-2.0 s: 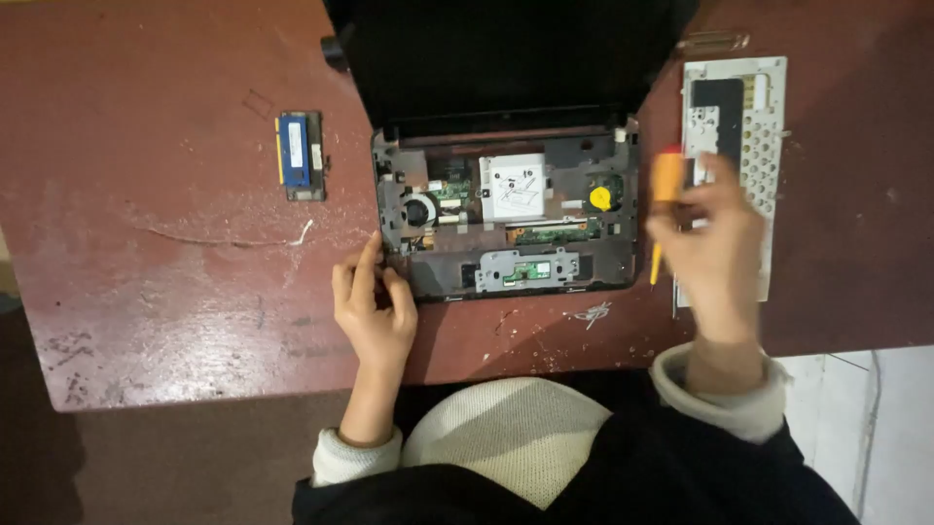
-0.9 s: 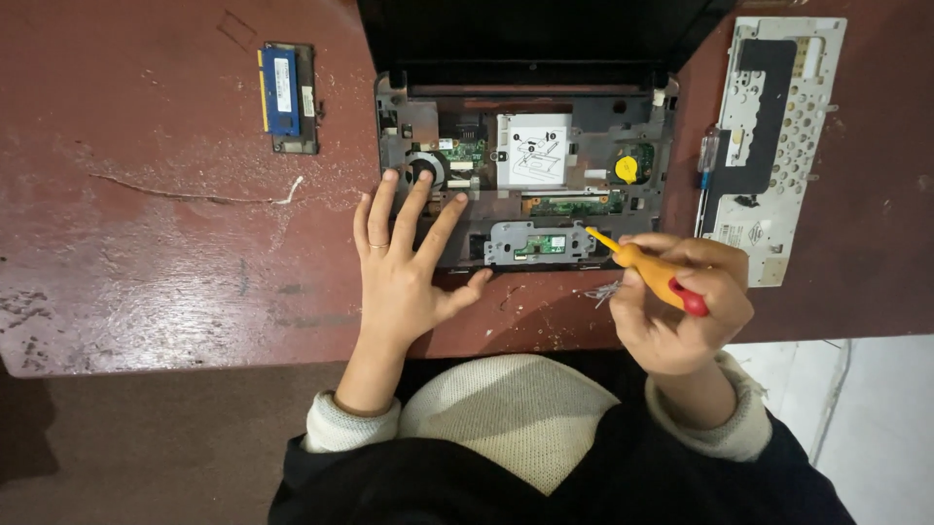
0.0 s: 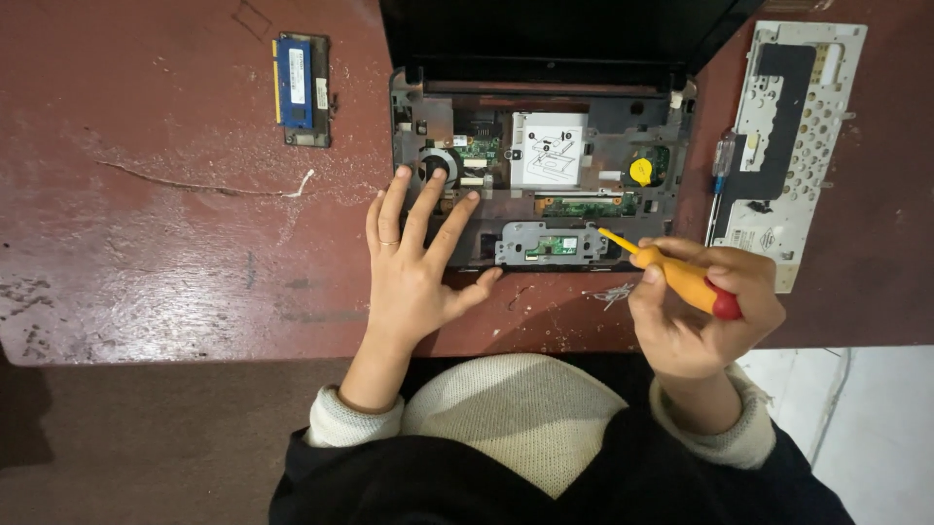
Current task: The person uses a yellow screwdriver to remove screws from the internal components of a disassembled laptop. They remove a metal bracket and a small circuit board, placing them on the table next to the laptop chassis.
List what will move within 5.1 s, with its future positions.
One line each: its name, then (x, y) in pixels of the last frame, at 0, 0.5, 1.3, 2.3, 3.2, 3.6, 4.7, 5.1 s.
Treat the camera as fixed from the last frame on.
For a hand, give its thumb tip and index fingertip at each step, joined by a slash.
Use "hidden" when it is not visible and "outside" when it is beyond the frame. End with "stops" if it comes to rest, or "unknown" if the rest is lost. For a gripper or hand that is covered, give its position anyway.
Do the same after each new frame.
yellow screwdriver with red cap: (670, 271) (668, 273) (666, 252) (630, 263) (661, 270) (654, 252) (632, 260) (638, 262)
left hand: (502, 265)/(474, 196) (500, 264)/(474, 197) (502, 264)/(474, 196) (502, 267)/(476, 199) (649, 281)/(659, 275) (646, 268)/(671, 257) (635, 288)/(644, 249) (640, 283)/(651, 245)
right hand: (654, 259)/(711, 274) (658, 258)/(710, 274) (644, 238)/(716, 239) (602, 268)/(633, 266) (686, 285)/(661, 267) (652, 270)/(676, 230) (628, 281)/(650, 253) (638, 285)/(666, 246)

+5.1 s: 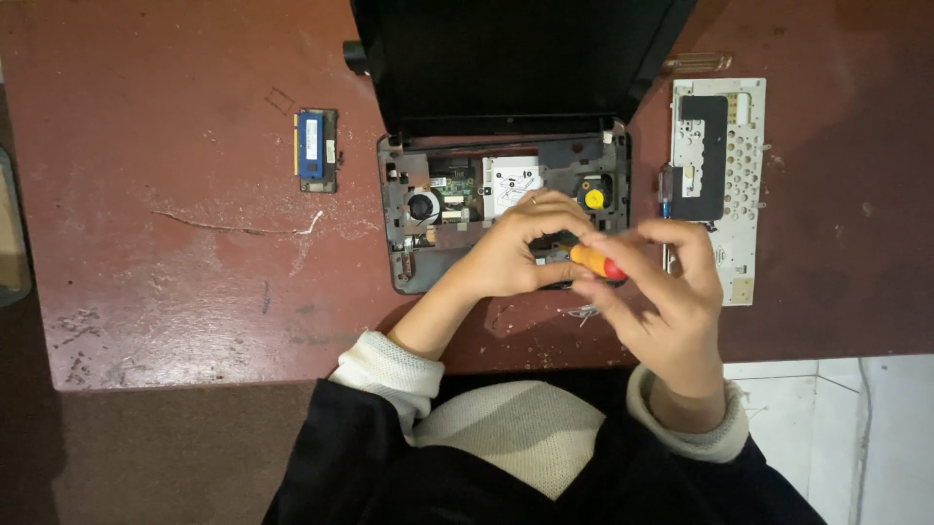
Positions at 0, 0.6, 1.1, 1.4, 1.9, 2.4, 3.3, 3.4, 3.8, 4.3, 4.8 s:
yellow screwdriver with red cap: (588, 258) (606, 247) (607, 246) (626, 249) (632, 252) (641, 251) (573, 260) (573, 261) (550, 273) (533, 259) (535, 264)
left hand: (597, 282)/(601, 247) (583, 258)/(603, 238) (556, 258)/(565, 234) (550, 245)/(556, 233) (557, 248)/(554, 241) (426, 261)/(423, 258) (437, 264)/(435, 259) (437, 264)/(435, 257) (438, 263)/(435, 254) (440, 263)/(435, 254) (438, 274)/(436, 252)
right hand: (586, 274)/(599, 236) (610, 259)/(618, 223) (614, 255)/(611, 229) (648, 258)/(641, 250) (657, 260)/(652, 259) (681, 251)/(701, 249) (587, 265)/(605, 267) (584, 265)/(605, 265) (554, 294)/(564, 295) (531, 277)/(544, 252) (523, 278)/(519, 258)

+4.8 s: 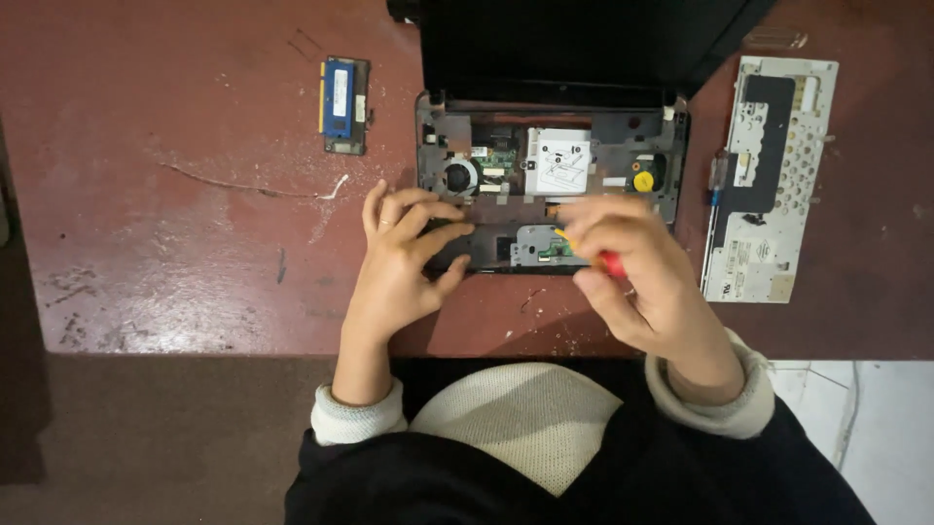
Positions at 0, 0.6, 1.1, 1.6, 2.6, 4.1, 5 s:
yellow screwdriver with red cap: (591, 254) (603, 245) (594, 244) (598, 245) (621, 234) (626, 254) (581, 271)
left hand: (470, 254)/(470, 231) (603, 272)/(609, 229) (592, 268)/(619, 233) (585, 263)/(607, 226) (549, 246)/(553, 220) (456, 248)/(452, 244) (471, 251)/(465, 241)
right hand: (577, 268)/(573, 245) (585, 285)/(600, 223) (591, 259)/(600, 228) (580, 298)/(594, 220) (650, 253)/(634, 199) (628, 261)/(668, 258) (574, 272)/(606, 280)

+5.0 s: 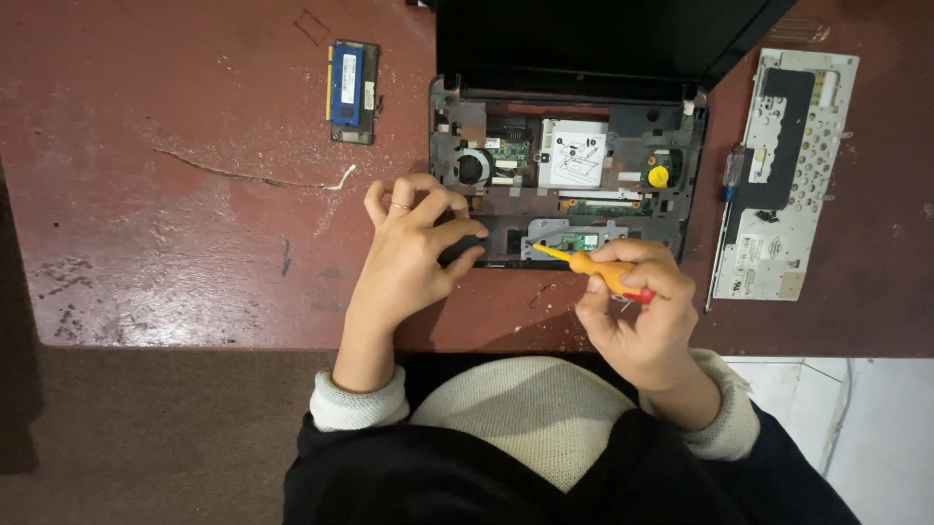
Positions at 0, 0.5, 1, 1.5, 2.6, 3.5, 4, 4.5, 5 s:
yellow screwdriver with red cap: (595, 270) (556, 267) (548, 267) (561, 286) (570, 265) (589, 254) (592, 258) (701, 246) (718, 276)
left hand: (479, 247)/(474, 237) (479, 248)/(475, 234) (530, 272)/(555, 222) (560, 284)/(557, 265) (571, 292)/(558, 249) (523, 263)/(522, 234) (528, 251)/(521, 241) (487, 239)/(485, 235) (500, 250)/(491, 229)
right hand: (588, 271)/(621, 280) (526, 298)/(573, 268) (543, 313)/(530, 302) (550, 325)/(541, 270) (553, 303)/(571, 241) (598, 267)/(589, 231) (614, 268)/(596, 250) (720, 262)/(740, 231) (732, 281)/(747, 275)

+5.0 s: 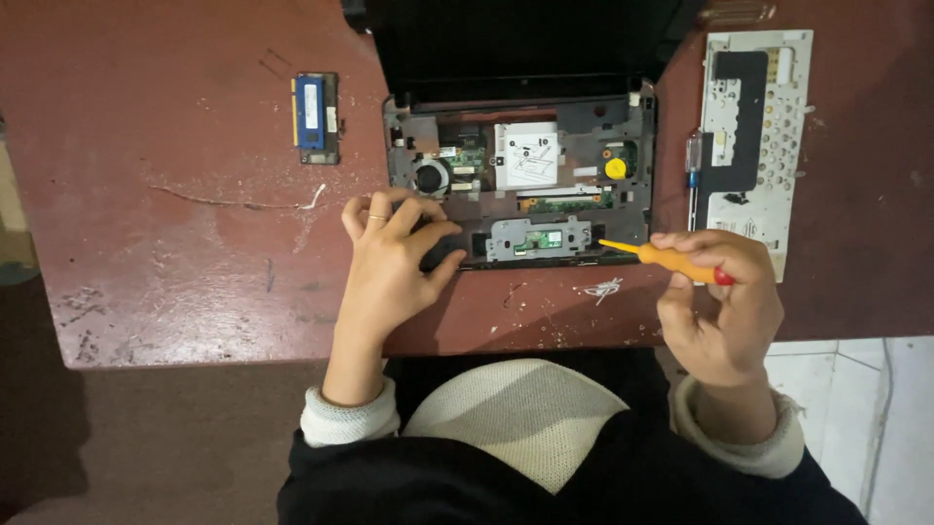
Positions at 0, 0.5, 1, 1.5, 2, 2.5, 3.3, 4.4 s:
yellow screwdriver with red cap: (667, 260) (654, 266) (657, 266) (628, 264) (625, 266) (645, 268) (642, 254) (653, 247)
left hand: (464, 251)/(453, 232) (464, 250)/(455, 232) (462, 251)/(455, 233) (462, 251)/(455, 234) (465, 238)/(457, 231) (640, 283)/(647, 265) (642, 295)/(644, 244) (633, 267)/(649, 250)
right hand: (684, 264)/(691, 255) (665, 272)/(671, 263) (668, 271)/(678, 263) (607, 269)/(646, 250) (596, 302)/(612, 261) (650, 287)/(640, 255) (640, 263)/(643, 234) (640, 269)/(657, 215)

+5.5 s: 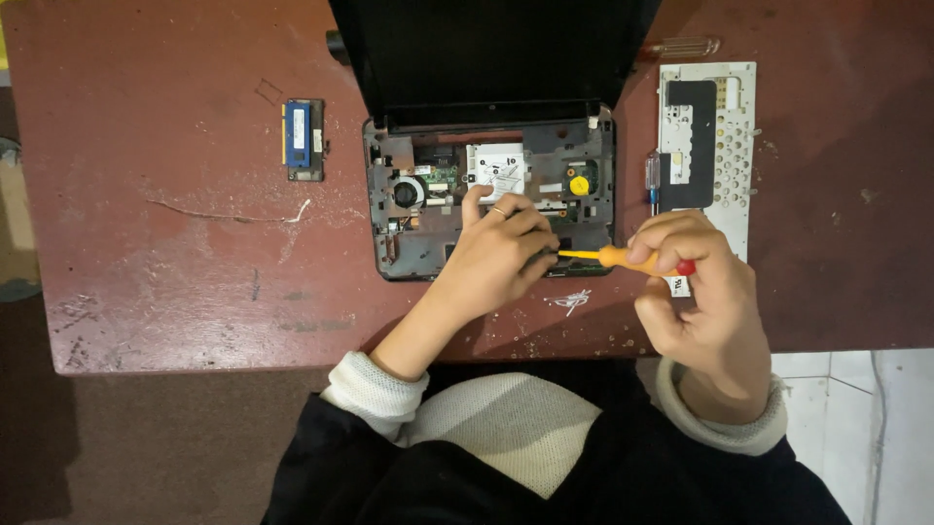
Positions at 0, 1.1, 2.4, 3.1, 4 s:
yellow screwdriver with red cap: (626, 260) (643, 225) (619, 220) stops
grey metal bracket: (512, 248) (512, 248) (510, 249) (305, 243) (320, 148)
left hand: (555, 259)/(552, 245) (423, 255)/(423, 245) (468, 263)/(456, 252) (289, 233)/(300, 242) (308, 134)/(308, 117)
right hand: (665, 281)/(658, 269) (636, 197)/(639, 165) (556, 262)/(564, 241) (383, 343)/(382, 331) (353, 352)/(351, 353)

